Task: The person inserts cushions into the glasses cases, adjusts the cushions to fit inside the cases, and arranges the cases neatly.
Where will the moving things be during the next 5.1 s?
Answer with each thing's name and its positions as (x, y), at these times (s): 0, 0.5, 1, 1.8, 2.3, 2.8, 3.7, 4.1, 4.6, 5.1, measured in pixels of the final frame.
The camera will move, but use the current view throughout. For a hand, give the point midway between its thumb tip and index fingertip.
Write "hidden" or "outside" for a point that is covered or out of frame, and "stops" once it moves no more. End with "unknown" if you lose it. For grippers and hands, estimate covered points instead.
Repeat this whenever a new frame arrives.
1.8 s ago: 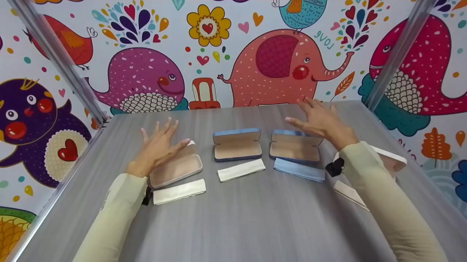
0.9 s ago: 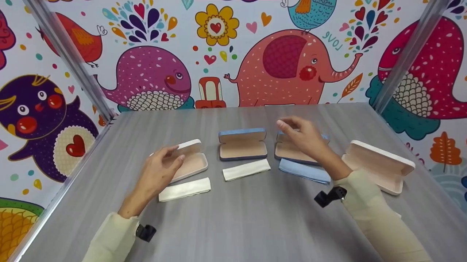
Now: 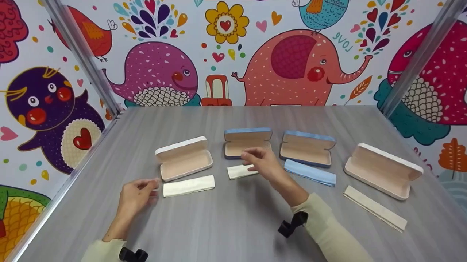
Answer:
cream folded cloth: (189, 186) (189, 186) (189, 186) (190, 187) (188, 186) (189, 178) (187, 164) stops
left hand: (157, 185) (158, 189) (165, 189) (169, 192) (166, 190) (164, 183) (164, 171) stops
right hand: (242, 156) (223, 169) (211, 180) (212, 183) (210, 180) (210, 172) (208, 158) stops

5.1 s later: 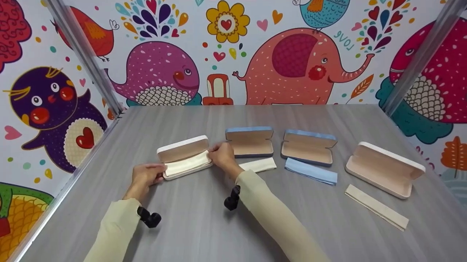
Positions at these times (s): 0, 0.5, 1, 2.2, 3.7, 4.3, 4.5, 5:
left hand: (167, 172) (154, 166) (152, 155) (160, 157) (165, 168) (166, 173) stops
right hand: (210, 158) (212, 146) (209, 136) (208, 141) (206, 155) (208, 161) stops

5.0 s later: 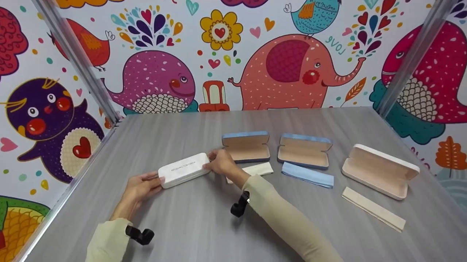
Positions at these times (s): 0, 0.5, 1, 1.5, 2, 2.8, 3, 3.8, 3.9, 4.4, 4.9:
cream folded cloth: (258, 170) (258, 170) (258, 170) (258, 170) (258, 170) (253, 170) (252, 171) (248, 171) (249, 170) (250, 162) (248, 153)
left hand: (161, 180) (160, 170) (182, 168) (208, 169) (222, 174) (228, 178) (228, 179) (227, 175) (227, 174) (227, 165) (225, 157)
right hand: (205, 166) (211, 155) (233, 151) (259, 152) (267, 159) (268, 168) (268, 169) (266, 172) (266, 170) (267, 162) (266, 153)

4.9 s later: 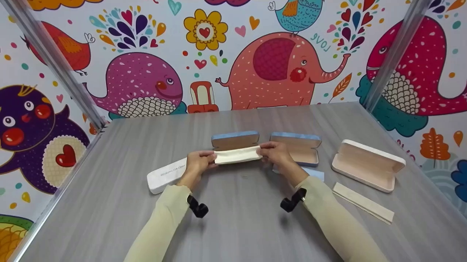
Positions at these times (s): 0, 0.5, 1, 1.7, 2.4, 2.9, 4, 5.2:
left hand: (215, 159) (216, 153) (215, 153) (216, 155) (207, 149) (208, 144) (213, 141) (215, 147)
right hand: (256, 153) (256, 149) (255, 149) (255, 151) (258, 143) (258, 135) (253, 136) (255, 143)

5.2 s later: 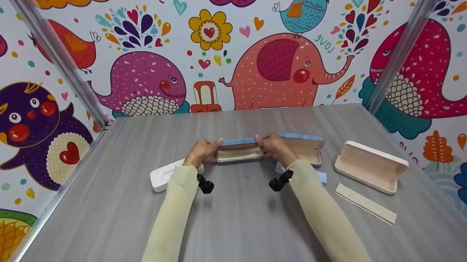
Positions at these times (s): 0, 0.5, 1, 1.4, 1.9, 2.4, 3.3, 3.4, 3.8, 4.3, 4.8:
light blue folded cloth: (321, 178) (321, 178) (321, 178) (321, 178) (321, 178) (321, 178) (321, 178) (321, 178) (321, 178) (321, 178) (311, 169)
left hand: (218, 147) (220, 152) (220, 154) (220, 156) (219, 156) (219, 153) (244, 147) (249, 148) (265, 162) (275, 172) (277, 168)
right hand: (257, 143) (257, 146) (260, 149) (259, 152) (258, 154) (260, 150) (286, 154) (291, 156) (305, 161) (315, 169) (320, 176)

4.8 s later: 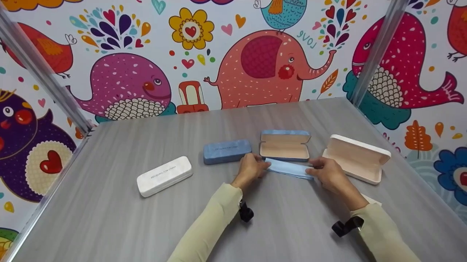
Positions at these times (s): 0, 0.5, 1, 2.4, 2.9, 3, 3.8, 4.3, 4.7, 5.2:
light blue folded cloth: (289, 169) (289, 168) (289, 167) (287, 152) (288, 152) (288, 152) (286, 150) stops
left hand: (266, 165) (267, 167) (266, 166) (262, 151) (266, 153) (267, 154) (264, 150) (259, 150) (256, 139) (260, 134)
right hand: (308, 171) (308, 174) (306, 173) (305, 149) (305, 151) (306, 151) (304, 151) (303, 151) (312, 140) (309, 135)

